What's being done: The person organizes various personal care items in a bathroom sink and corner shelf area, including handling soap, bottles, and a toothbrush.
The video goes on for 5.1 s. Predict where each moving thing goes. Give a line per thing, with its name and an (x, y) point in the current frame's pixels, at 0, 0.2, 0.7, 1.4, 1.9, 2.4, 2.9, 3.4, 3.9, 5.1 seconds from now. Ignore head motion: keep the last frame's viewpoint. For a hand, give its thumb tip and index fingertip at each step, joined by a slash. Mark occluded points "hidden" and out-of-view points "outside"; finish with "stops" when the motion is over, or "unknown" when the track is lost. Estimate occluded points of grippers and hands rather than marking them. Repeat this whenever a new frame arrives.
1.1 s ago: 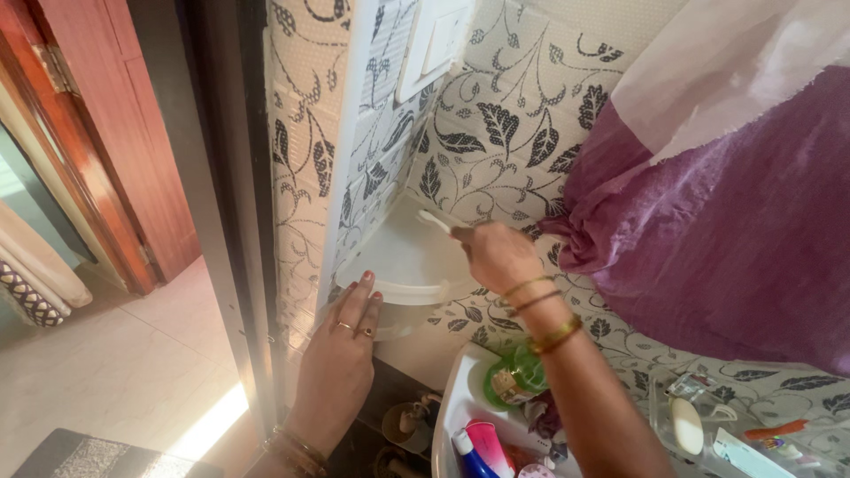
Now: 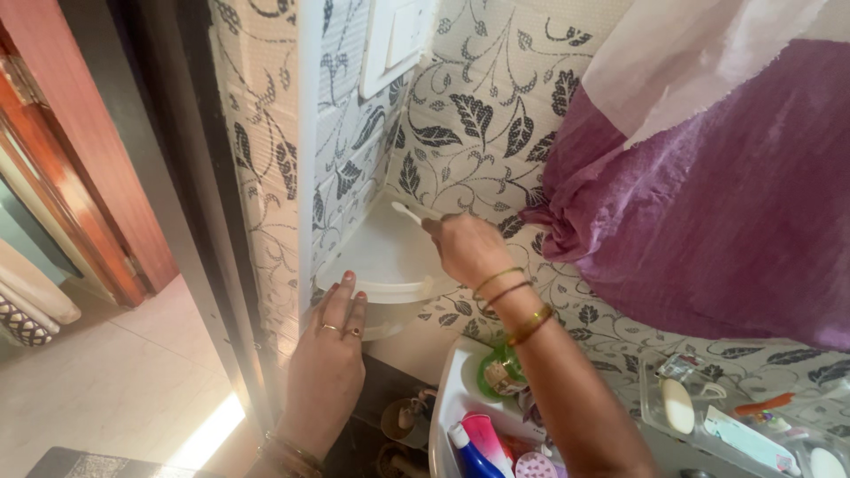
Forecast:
white toothbrush: (413, 216) (406, 213) (471, 247) (451, 253) (416, 227) (417, 224) (426, 237) (427, 262) (404, 219) (381, 261)
right hand: (440, 241)/(428, 231) (436, 229)/(415, 218) (496, 263)/(478, 256) (483, 273)/(462, 263) (441, 249)/(429, 243) (441, 245)/(427, 235) (453, 257)/(445, 258) (457, 283)/(439, 270) (426, 241)/(411, 229) (417, 274)/(397, 267)

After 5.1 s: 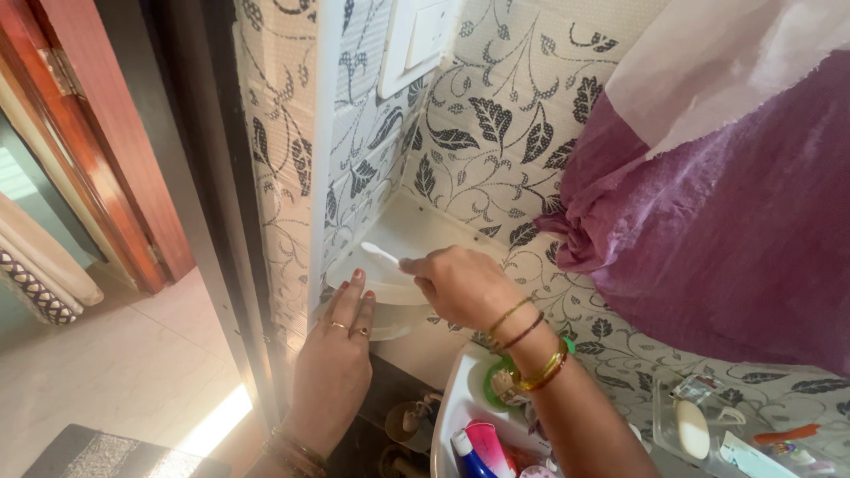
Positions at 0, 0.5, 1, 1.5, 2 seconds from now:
white toothbrush: (388, 256) (408, 240) (437, 219) (436, 224) (406, 253)
left hand: (353, 330)/(365, 292) (352, 330)/(365, 289) (351, 327)/(364, 290) (349, 324)/(360, 287) (336, 323)/(353, 287)
right hand: (423, 270)/(404, 263) (438, 257)/(420, 248) (461, 240)/(450, 233) (462, 248)/(450, 237) (440, 277)/(421, 265)

